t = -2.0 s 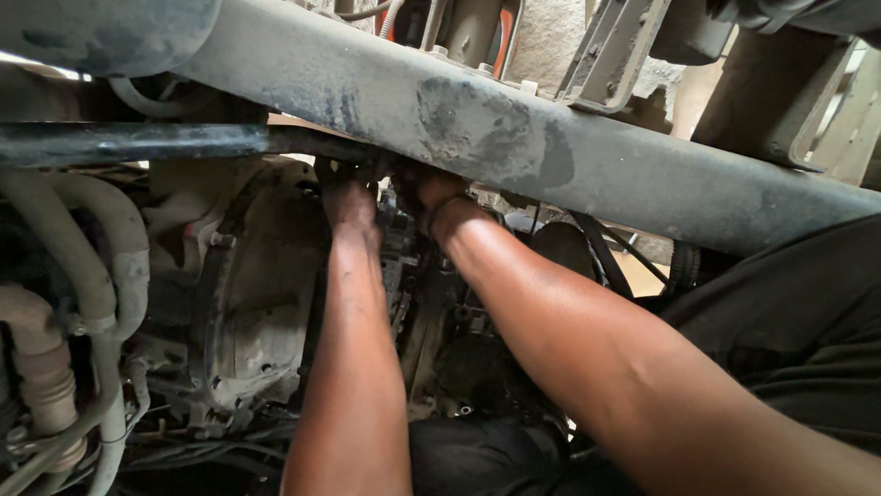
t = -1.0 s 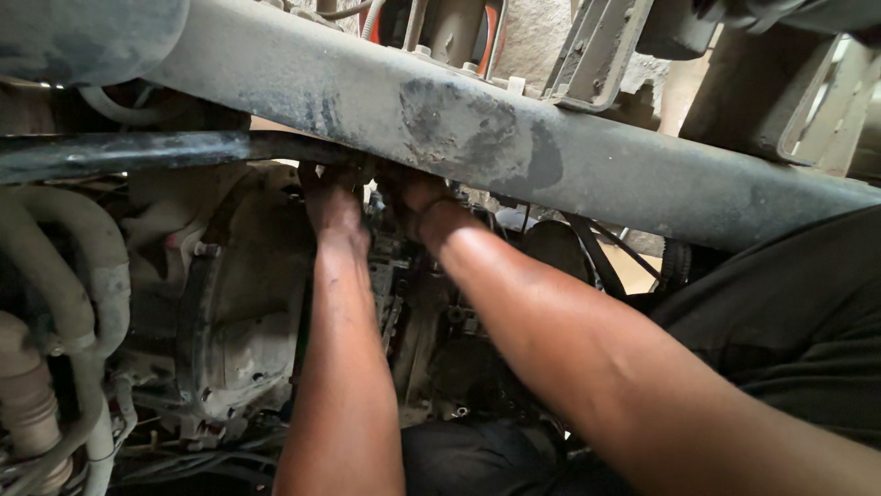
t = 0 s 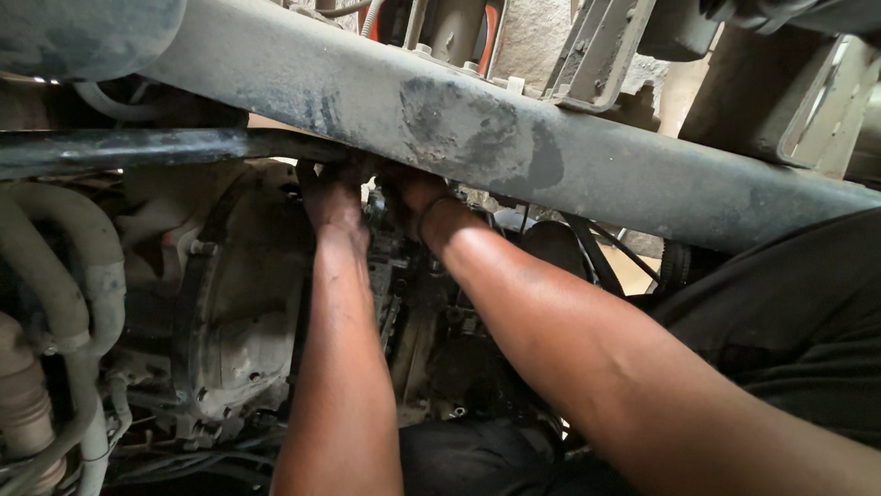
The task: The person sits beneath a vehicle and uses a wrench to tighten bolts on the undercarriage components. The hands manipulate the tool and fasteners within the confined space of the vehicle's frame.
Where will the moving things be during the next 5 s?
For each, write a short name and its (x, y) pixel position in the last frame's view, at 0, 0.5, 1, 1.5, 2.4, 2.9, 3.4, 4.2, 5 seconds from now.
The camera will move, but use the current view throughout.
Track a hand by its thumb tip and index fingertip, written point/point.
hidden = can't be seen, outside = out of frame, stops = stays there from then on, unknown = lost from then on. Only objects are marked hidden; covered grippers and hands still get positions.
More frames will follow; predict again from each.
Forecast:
right hand: (385, 161)/(389, 167) (384, 160)/(388, 170) (383, 159)/(384, 167) (389, 161)/(385, 169) (387, 159)/(386, 169) (386, 159)/(382, 170) (386, 160)/(385, 165) (382, 162)/(385, 172) (379, 153)/(377, 151)

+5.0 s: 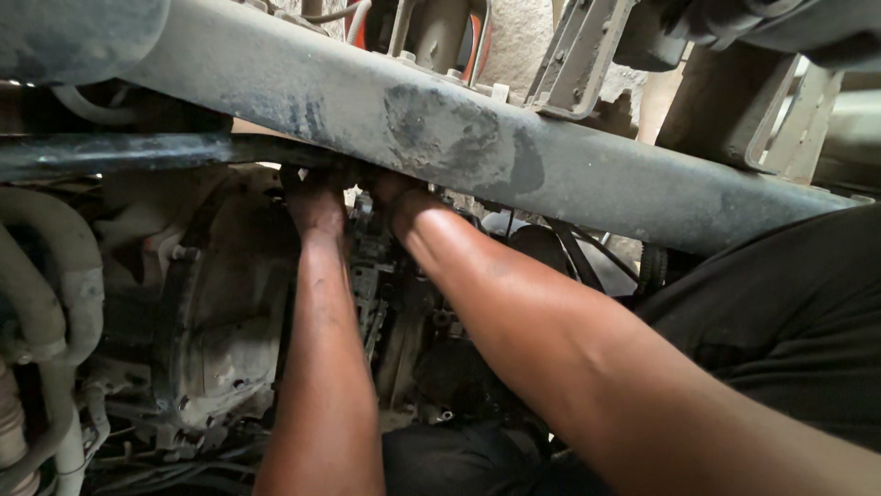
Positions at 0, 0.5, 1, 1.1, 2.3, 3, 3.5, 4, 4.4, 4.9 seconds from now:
left hand: (339, 163)/(303, 145) (333, 166)/(313, 144) (394, 203)/(383, 191) (406, 213)/(394, 196) (350, 145)/(329, 141) (341, 185)/(336, 176) (357, 184)/(357, 170) (357, 167)/(341, 156) (347, 166)/(320, 164) (324, 149)/(333, 150)
right hand: (366, 158)/(364, 156) (382, 189)/(359, 201) (419, 212)/(413, 217) (421, 199)/(416, 202) (405, 216)/(395, 225) (405, 223)/(395, 230) (406, 222)/(395, 233) (386, 181)/(385, 165) (381, 193)/(386, 190) (384, 197)/(389, 196)

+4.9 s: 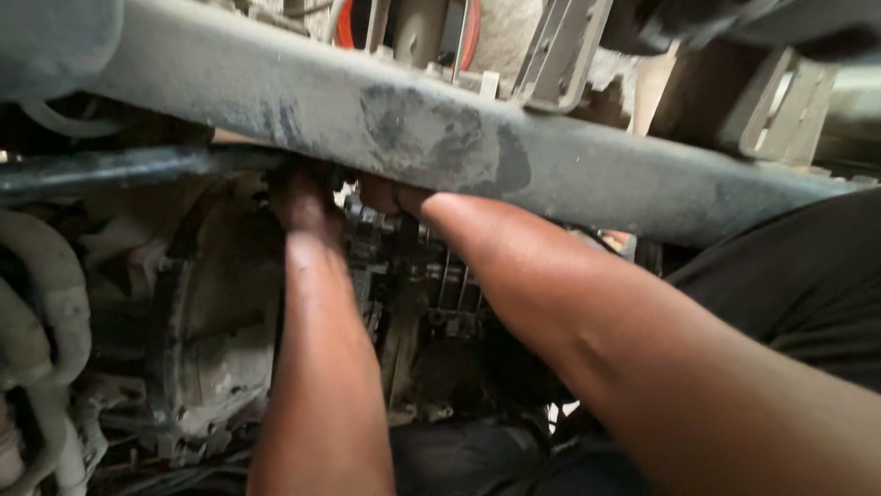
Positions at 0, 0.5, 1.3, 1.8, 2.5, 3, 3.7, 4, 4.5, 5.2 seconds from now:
black gear linkage rod: (132, 167) (134, 173) (134, 178) (124, 159) (132, 176) (134, 175) (137, 156) (134, 158) (147, 165) (150, 161)
left hand: (303, 153)/(313, 154) (302, 150)/(311, 147) (304, 150)/(311, 149) (296, 137)/(303, 134) (305, 147)/(310, 143) (305, 146)/(308, 141) (316, 137)/(311, 141) (324, 176)/(314, 167) (342, 216)/(338, 217) (347, 215)/(350, 216)
right hand: (372, 196)/(377, 195) (368, 191)/(361, 188) (373, 191)/(380, 186) (374, 197)/(379, 191) (375, 199)/(377, 191) (375, 199)/(375, 189) (392, 194)/(386, 173) (378, 186)/(376, 183) (375, 156)/(378, 151) (378, 153)/(375, 157)

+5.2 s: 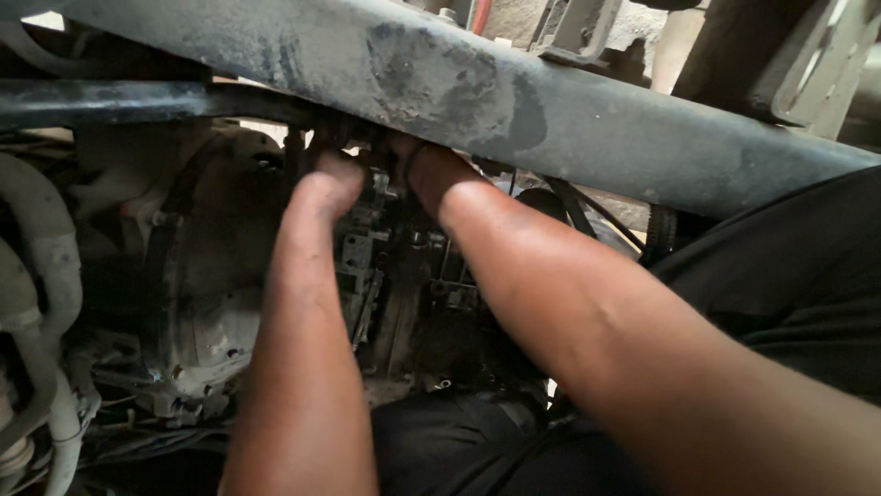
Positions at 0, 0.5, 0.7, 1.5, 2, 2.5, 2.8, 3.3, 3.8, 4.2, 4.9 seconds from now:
left hand: (346, 180)/(349, 182) (355, 169)/(356, 169) (355, 166)/(356, 167) (355, 166)/(357, 165) (355, 164)/(358, 163) (356, 164)/(359, 163) (356, 162)/(359, 161) (359, 162)/(362, 161) (354, 165)/(356, 163) (346, 166)/(341, 168) (355, 173)/(357, 176)

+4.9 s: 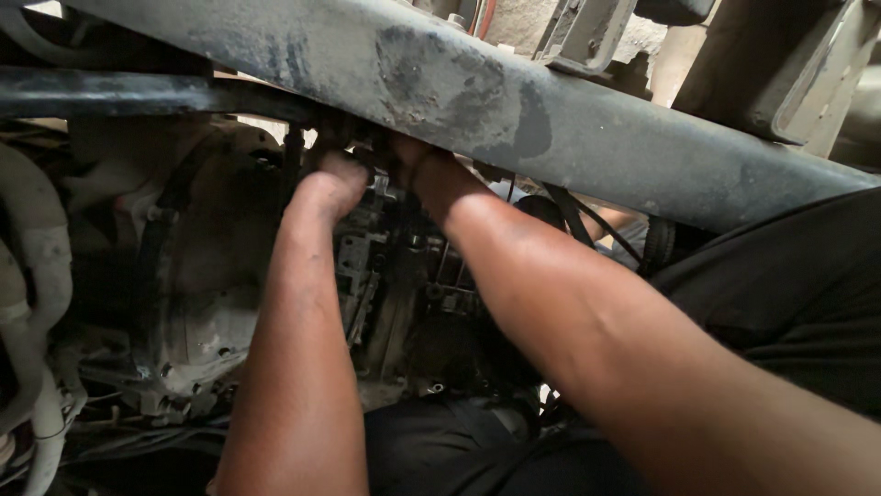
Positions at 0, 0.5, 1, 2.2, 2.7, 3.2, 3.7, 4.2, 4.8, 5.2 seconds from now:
left hand: (353, 173)/(356, 176) (353, 173)/(356, 175) (360, 165)/(357, 167) (360, 160)/(356, 161) (363, 162)/(359, 159) (357, 163)/(354, 161) (350, 168)/(349, 165) (311, 192)/(300, 177) (358, 253)/(356, 252) (431, 317)/(438, 304)
right hand: (378, 113)/(372, 119) (378, 112)/(373, 119) (373, 112)/(369, 119) (362, 115)/(360, 121) (357, 110)/(356, 117) (358, 112)/(358, 118) (370, 170)/(377, 164) (450, 326)/(456, 319) (424, 314)/(430, 302) (450, 304)/(449, 313)

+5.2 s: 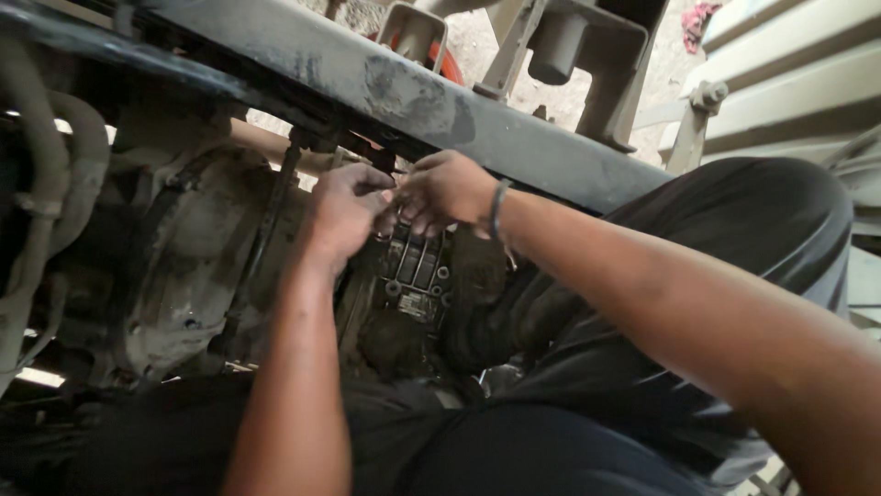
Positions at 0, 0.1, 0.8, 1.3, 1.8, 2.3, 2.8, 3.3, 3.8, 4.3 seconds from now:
small metal nut: (394, 192) (401, 184) (372, 162) (367, 150) (372, 149) hidden hidden hidden hidden hidden
left hand: (389, 191)/(395, 185) (392, 191)/(396, 192) (368, 170)/(374, 173) (354, 124)/(375, 159) (353, 130)/(369, 168) (318, 132)/(330, 161) (298, 135)/(294, 134) (305, 122)/(301, 124) (299, 112)/(299, 119) (305, 111)/(301, 113)
right hand: (402, 180)/(402, 193) (406, 169)/(407, 192) (375, 147)/(386, 167) (384, 145)/(384, 150) (385, 143)/(384, 143) (383, 149)/(384, 139) (386, 170)/(389, 165) (392, 181)/(397, 176) (391, 186)/(396, 182) (392, 188)/(397, 186)

